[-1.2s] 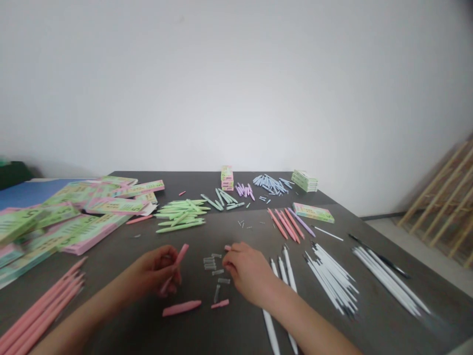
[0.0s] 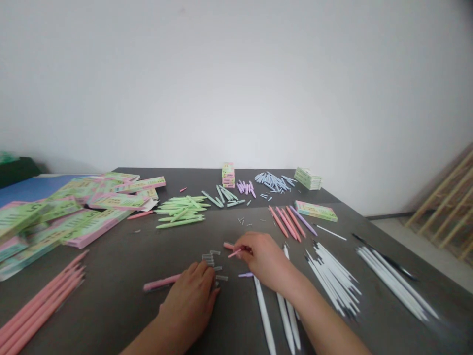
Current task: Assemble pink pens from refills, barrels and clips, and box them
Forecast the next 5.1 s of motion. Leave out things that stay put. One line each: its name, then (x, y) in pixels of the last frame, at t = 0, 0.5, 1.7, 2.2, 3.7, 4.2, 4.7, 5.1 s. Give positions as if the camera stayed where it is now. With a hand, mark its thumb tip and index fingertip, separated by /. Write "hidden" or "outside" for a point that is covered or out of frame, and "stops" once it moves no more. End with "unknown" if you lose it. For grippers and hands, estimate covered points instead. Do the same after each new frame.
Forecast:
small pink pen plunger: (236, 252) (219, 262) (212, 257) (210, 259) (209, 268) (233, 257) (238, 256) (237, 263)
small metal spring: (212, 279) (209, 269) (203, 263) (202, 264) (204, 271) hidden hidden hidden
left hand: (214, 288)/(217, 290) (204, 276)/(207, 277) (201, 273)/(204, 273) (198, 276)/(204, 268) (201, 282)/(207, 278) (204, 282)/(210, 290) (216, 276)/(224, 277) (217, 274)/(221, 281)
right hand: (239, 252)/(231, 257) (222, 259)/(218, 262) (222, 256)/(215, 258) (222, 257)/(211, 260) (211, 264)/(208, 274) (238, 256)/(233, 263) (244, 254)/(236, 260) (243, 259)/(236, 266)

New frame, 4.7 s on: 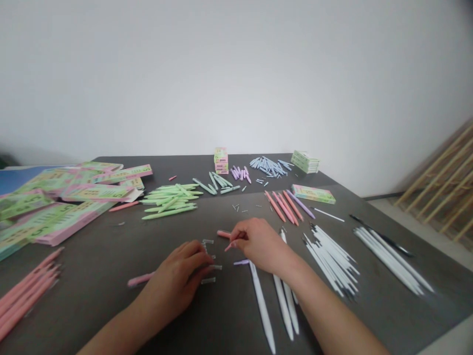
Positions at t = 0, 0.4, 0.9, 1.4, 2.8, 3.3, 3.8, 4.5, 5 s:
small pink pen plunger: (231, 246) (230, 253) (219, 243) (214, 243) (208, 249) (227, 240) (231, 237) (228, 237) (217, 238)
left hand: (207, 267)/(216, 268) (209, 265)/(214, 271) (202, 261)/(205, 264) (200, 263)/(201, 265) (198, 263)/(200, 265) (198, 267)/(202, 272) (203, 265)/(207, 270) (204, 258)/(209, 263) (200, 245)/(196, 247)
right hand: (237, 242)/(228, 249) (236, 248)/(228, 256) (224, 238)/(215, 240) (222, 240)/(211, 244) (216, 244)/(207, 250) (231, 234)/(228, 244) (238, 230)/(235, 240) (230, 230)/(230, 240) (222, 236)/(216, 238)

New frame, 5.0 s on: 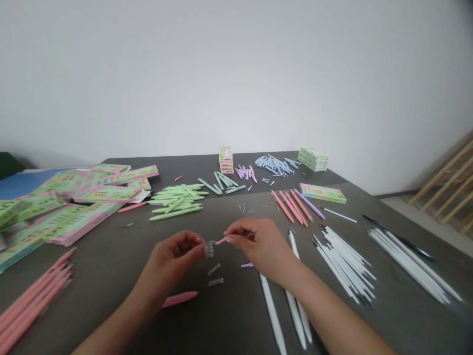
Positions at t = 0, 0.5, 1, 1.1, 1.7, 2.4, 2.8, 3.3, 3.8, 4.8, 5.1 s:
small pink pen plunger: (224, 240) (219, 236) (211, 245) (211, 245) (210, 253) (206, 256) (233, 239) (234, 239) (236, 237) (222, 249) (218, 249)
small metal spring: (206, 244) (200, 243) (201, 247) (202, 247) (202, 254) (200, 258) hidden hidden hidden hidden hidden
left hand: (207, 246)/(203, 249) (201, 242)/(195, 252) (202, 241)/(196, 252) (201, 242)/(196, 252) (201, 250)/(196, 258) (201, 256)/(199, 262) (209, 261)/(210, 266) (209, 265)/(213, 270) (198, 253)/(201, 252) (202, 262)/(204, 263) (204, 265)/(206, 267)
right hand: (229, 238)/(224, 240) (227, 237)/(220, 239) (223, 242)/(213, 246) (224, 241)/(214, 246) (209, 251)/(203, 258) (208, 250)/(205, 269) (239, 235)/(236, 244) (239, 234)/(238, 242) (238, 233)/(239, 240) (230, 245)/(220, 250) (227, 244)/(216, 248)

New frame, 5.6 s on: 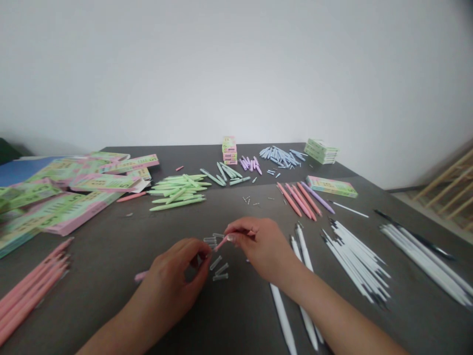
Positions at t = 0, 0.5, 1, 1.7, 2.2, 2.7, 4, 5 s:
small pink pen plunger: (222, 242) (218, 247) (218, 251) (242, 225) (235, 232) (225, 237) (219, 244) (238, 224)
left hand: (207, 261)/(210, 263) (209, 260)/(211, 262) (209, 261)/(212, 264) (205, 257)/(211, 263) (206, 249)/(212, 250) (206, 250)/(209, 250) (210, 254)/(213, 255) (204, 254)/(209, 259)
right hand: (232, 235)/(223, 238) (224, 243)/(214, 248) (225, 242)/(217, 249) (247, 219)/(242, 228) (239, 228)/(234, 233) (229, 236)/(224, 238) (221, 242)/(216, 247) (239, 220)/(238, 231)

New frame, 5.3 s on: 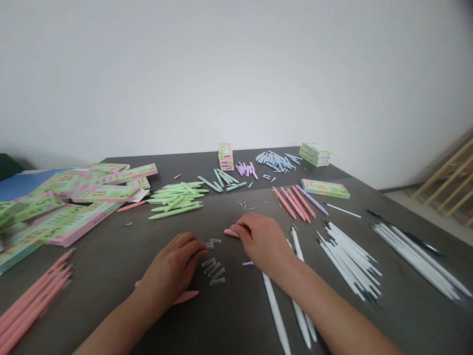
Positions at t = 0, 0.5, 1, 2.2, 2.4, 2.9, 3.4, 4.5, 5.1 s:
small pink pen plunger: (232, 231) (225, 243) (217, 243) (234, 229) (233, 230) (226, 239) (216, 240) (215, 242) (213, 248)
right hand: (234, 226)/(234, 235) (231, 239)/(222, 242) (225, 241)/(214, 243) (237, 225)/(236, 234) (237, 225)/(238, 235) (231, 236)/(223, 237) (222, 238)/(214, 241) (221, 239)/(213, 245) (217, 238)/(220, 254)

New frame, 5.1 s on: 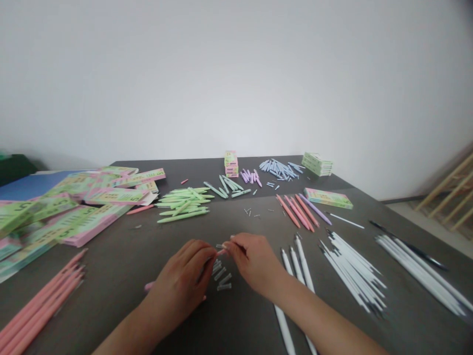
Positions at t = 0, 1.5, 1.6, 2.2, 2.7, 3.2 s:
small pink pen plunger: (222, 252) (237, 236) (236, 233) (240, 223) stops
left hand: (213, 260)/(219, 261) (221, 238)/(223, 244) (225, 234)/(225, 238) (232, 234)/(228, 235) (229, 238)/(229, 240) (233, 235)/(232, 240)
right hand: (226, 242)/(228, 258) (242, 234)/(236, 238) (244, 231)/(235, 233) (249, 224)/(240, 223) (246, 220)/(243, 220) (247, 228)/(238, 227)

